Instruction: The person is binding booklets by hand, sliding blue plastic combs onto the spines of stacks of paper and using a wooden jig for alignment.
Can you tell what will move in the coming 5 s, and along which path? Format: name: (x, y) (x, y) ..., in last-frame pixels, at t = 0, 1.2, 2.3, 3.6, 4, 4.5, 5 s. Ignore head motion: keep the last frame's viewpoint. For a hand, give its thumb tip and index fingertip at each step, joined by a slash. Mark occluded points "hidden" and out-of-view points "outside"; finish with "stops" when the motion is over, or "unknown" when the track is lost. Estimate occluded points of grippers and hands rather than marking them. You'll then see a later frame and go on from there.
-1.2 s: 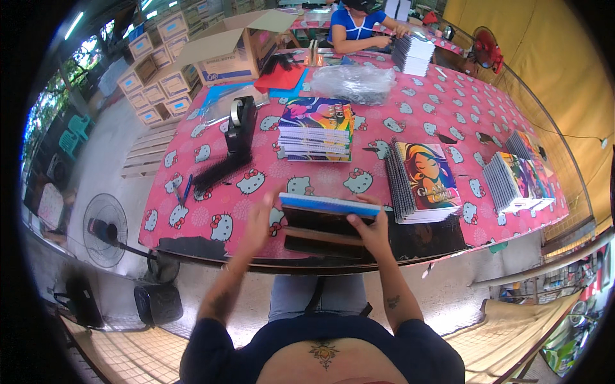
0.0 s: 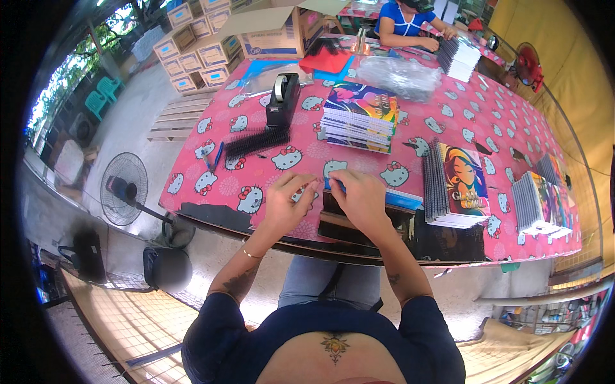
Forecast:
blue-edged booklet: (375, 200) (376, 199) (374, 198) (375, 198) (375, 199) (372, 199) (359, 198)
thin black spiral binding coil: (307, 206) (307, 203) (279, 181) (269, 181) (300, 181) (312, 181) (331, 183)
left hand: (315, 184)/(316, 178) (320, 182)/(319, 174) (322, 187)/(324, 175) (330, 188)/(333, 171) (343, 208)/(332, 173) (340, 196)/(339, 167) (349, 208)/(345, 169)
right hand: (332, 182)/(335, 177) (334, 183)/(334, 175) (335, 178)/(334, 174) (351, 189)/(348, 181) (351, 185)/(349, 179) (350, 185)/(349, 180) (371, 196)/(369, 186)

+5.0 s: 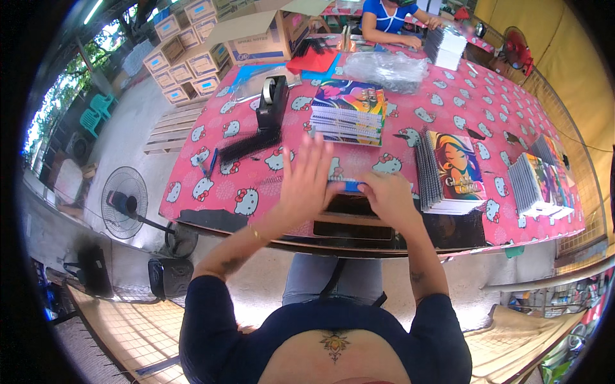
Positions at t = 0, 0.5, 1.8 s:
thin black spiral binding coil: (322, 180) (336, 181) (333, 179)
left hand: (342, 203)/(334, 164) (350, 217)/(353, 176) (363, 206)/(364, 166)

